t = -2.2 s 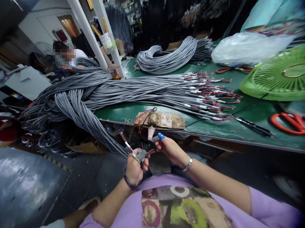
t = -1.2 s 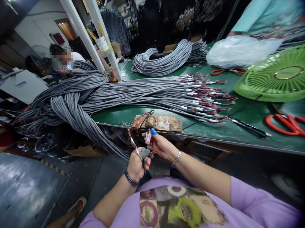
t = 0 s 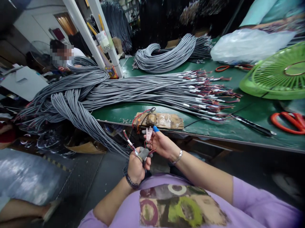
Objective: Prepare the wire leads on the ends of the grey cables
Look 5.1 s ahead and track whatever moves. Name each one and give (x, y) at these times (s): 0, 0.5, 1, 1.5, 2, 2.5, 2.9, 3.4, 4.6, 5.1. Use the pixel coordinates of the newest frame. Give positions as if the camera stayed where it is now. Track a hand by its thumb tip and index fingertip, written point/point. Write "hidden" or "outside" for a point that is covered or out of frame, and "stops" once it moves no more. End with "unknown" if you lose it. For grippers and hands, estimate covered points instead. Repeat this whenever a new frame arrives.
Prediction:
grey cable with coloured wire leads: (136, 153) (136, 150) (136, 150) (135, 153) (137, 152) (137, 154) (147, 156) (140, 154) (137, 157) (136, 156)
left hand: (147, 148)/(147, 155) (145, 145)/(147, 152) (145, 146)/(147, 152) (145, 147)/(147, 153) (147, 146)/(148, 151) (148, 150)/(149, 156) (160, 159)/(158, 165) (151, 151)/(153, 158) (148, 152)/(149, 158) (146, 150)/(147, 156)
right hand: (152, 128)/(146, 132) (152, 127)/(145, 133) (153, 125)/(146, 132) (150, 129)/(146, 134) (150, 126)/(148, 132) (152, 135)/(149, 144) (149, 155)/(154, 156) (152, 150)/(154, 152) (144, 150)/(148, 151) (147, 146)/(150, 151)

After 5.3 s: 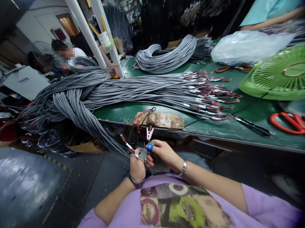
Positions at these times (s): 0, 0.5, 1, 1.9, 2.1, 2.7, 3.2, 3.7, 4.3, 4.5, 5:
grey cable with coloured wire leads: (136, 154) (137, 151) (140, 149) (139, 154) (139, 154) (136, 154) (135, 153) (137, 155) (134, 154) (136, 152) (138, 149)
left hand: (146, 148)/(147, 154) (148, 146)/(150, 151) (150, 145)/(152, 151) (150, 150)/(151, 158) (149, 150)/(151, 158) (146, 148)/(148, 155) (144, 146)/(146, 151) (148, 150)/(148, 156) (144, 147)/(146, 151) (146, 145)/(147, 150) (148, 143)/(149, 147)
right hand: (147, 146)/(150, 150) (152, 128)/(147, 135) (150, 126)/(147, 132) (149, 146)/(151, 147) (148, 147)/(151, 148) (147, 146)/(151, 149) (153, 135)/(152, 142) (146, 146)/(149, 147) (153, 133)/(152, 140) (151, 130)/(149, 138) (154, 126)/(149, 136)

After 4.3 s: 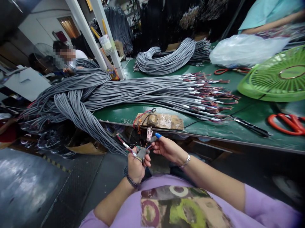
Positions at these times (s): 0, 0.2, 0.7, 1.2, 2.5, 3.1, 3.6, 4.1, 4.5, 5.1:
grey cable with coloured wire leads: (134, 155) (136, 153) (138, 150) (139, 150) (137, 154) (138, 154) (138, 156) (140, 156) stops
left hand: (144, 148)/(146, 152) (146, 146)/(148, 150) (148, 144)/(149, 148) (149, 145)/(149, 149) (148, 147)/(149, 151) (149, 150)/(150, 156) (148, 151)/(149, 155) (152, 152)/(152, 159) stops
right hand: (153, 134)/(152, 141) (151, 131)/(149, 138) (154, 127)/(150, 136) (154, 126)/(147, 132) (154, 131)/(148, 141) (150, 150)/(153, 150) (152, 142)/(152, 145) (150, 150)/(154, 152) (151, 152)/(153, 154) (152, 147)/(153, 147)

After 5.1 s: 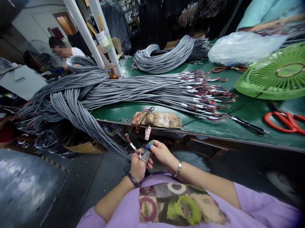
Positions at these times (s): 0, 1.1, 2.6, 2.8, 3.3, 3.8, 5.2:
grey cable with coloured wire leads: (139, 154) (135, 149) (136, 147) (135, 148) (143, 154) (138, 153) (134, 152)
left hand: (151, 153)/(151, 159) (144, 143)/(147, 147) (146, 143)/(148, 147) (145, 144)/(147, 148) (156, 154)/(155, 161) (149, 148)/(150, 155) (143, 146)/(146, 149)
right hand: (150, 145)/(151, 146) (147, 127)/(147, 134) (148, 128)/(146, 132) (151, 127)/(146, 134) (149, 151)/(153, 151) (150, 148)/(153, 149) (150, 130)/(147, 138)

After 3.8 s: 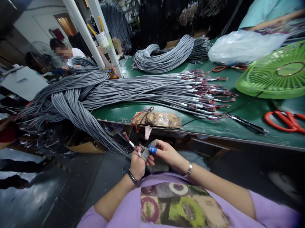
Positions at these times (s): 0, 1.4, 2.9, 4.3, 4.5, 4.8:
left hand: (149, 148)/(150, 155) (143, 145)/(146, 149) (147, 143)/(148, 147) (145, 143)/(146, 146) (146, 144)/(147, 147) (145, 146)/(147, 151)
right hand: (150, 148)/(153, 149) (150, 130)/(147, 137) (149, 125)/(144, 132) (150, 125)/(146, 131) (151, 126)/(145, 131) (152, 134)/(148, 140)

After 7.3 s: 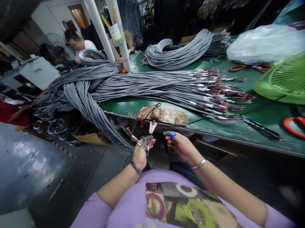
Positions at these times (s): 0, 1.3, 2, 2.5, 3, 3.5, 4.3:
grey cable with coloured wire leads: (140, 144) (151, 149) (147, 150) (141, 145) (144, 147) (145, 147) (143, 146)
left hand: (146, 138)/(151, 138) (149, 150)/(157, 150) (158, 151)/(157, 153) (149, 140)/(148, 146) (154, 148)/(153, 153) (155, 146)/(151, 151) (150, 143)/(150, 149)
right hand: (168, 134)/(167, 134) (154, 151)/(154, 152) (152, 146)/(154, 147) (152, 143)/(155, 145) (152, 141)/(153, 144) (150, 144)/(155, 145) (153, 142)/(156, 144)

